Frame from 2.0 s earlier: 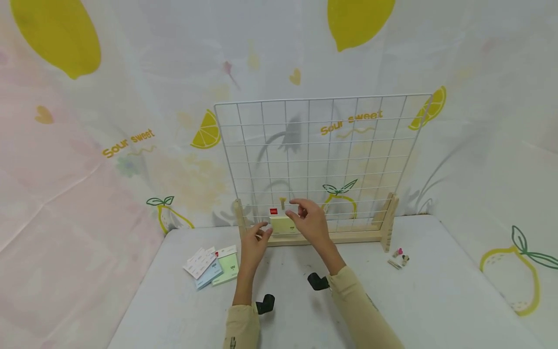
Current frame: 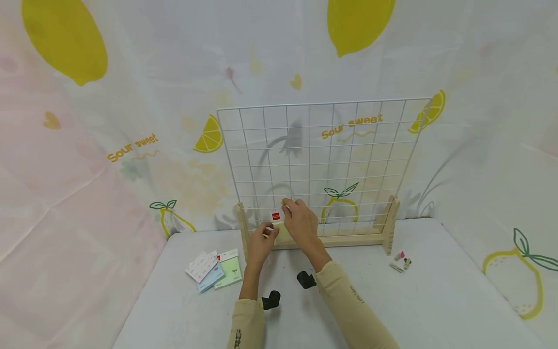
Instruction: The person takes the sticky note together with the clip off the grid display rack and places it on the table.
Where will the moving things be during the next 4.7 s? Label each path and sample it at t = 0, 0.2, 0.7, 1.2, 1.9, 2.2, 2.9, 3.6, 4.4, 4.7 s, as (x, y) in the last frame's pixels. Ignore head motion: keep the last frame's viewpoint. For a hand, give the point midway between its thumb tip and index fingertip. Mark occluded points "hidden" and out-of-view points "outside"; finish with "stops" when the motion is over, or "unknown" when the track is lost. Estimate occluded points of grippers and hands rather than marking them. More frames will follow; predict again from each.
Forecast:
yellow sticky note pack: (282, 229) (283, 229) (284, 229) (283, 229) (284, 231) (282, 232) (277, 236) (275, 239) (273, 245) (271, 248)
small wooden clip: (284, 207) (285, 207) (286, 208) (285, 208) (288, 208) (291, 212) (299, 218) (310, 223) (319, 229) (324, 231)
left hand: (272, 229) (272, 230) (271, 230) (271, 230) (270, 232) (269, 233) (262, 237) (259, 240) (256, 244) (254, 247)
right hand: (278, 205) (278, 206) (279, 207) (280, 204) (284, 205) (286, 210) (294, 216) (305, 223) (315, 229) (319, 231)

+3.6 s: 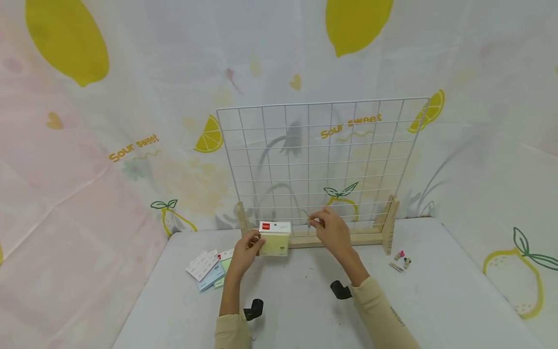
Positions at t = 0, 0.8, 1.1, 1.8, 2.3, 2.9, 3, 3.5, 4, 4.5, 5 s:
yellow sticky note pack: (275, 238) (272, 244) (270, 247) (262, 250) (253, 255) (239, 256) (236, 256) (226, 256) (220, 256) stops
small wooden clip: (310, 222) (319, 228) (323, 230) (338, 235) (352, 238) (369, 241) (371, 242) (380, 245) (391, 248) (397, 254) (398, 258)
left hand: (259, 240) (256, 243) (254, 246) (246, 249) (238, 254) (223, 256) (220, 256) (210, 257) (204, 258) stops
right hand: (305, 222) (314, 228) (319, 231) (334, 234) (349, 237) (366, 241) (368, 241) (379, 245) (389, 248) (394, 251) (395, 256)

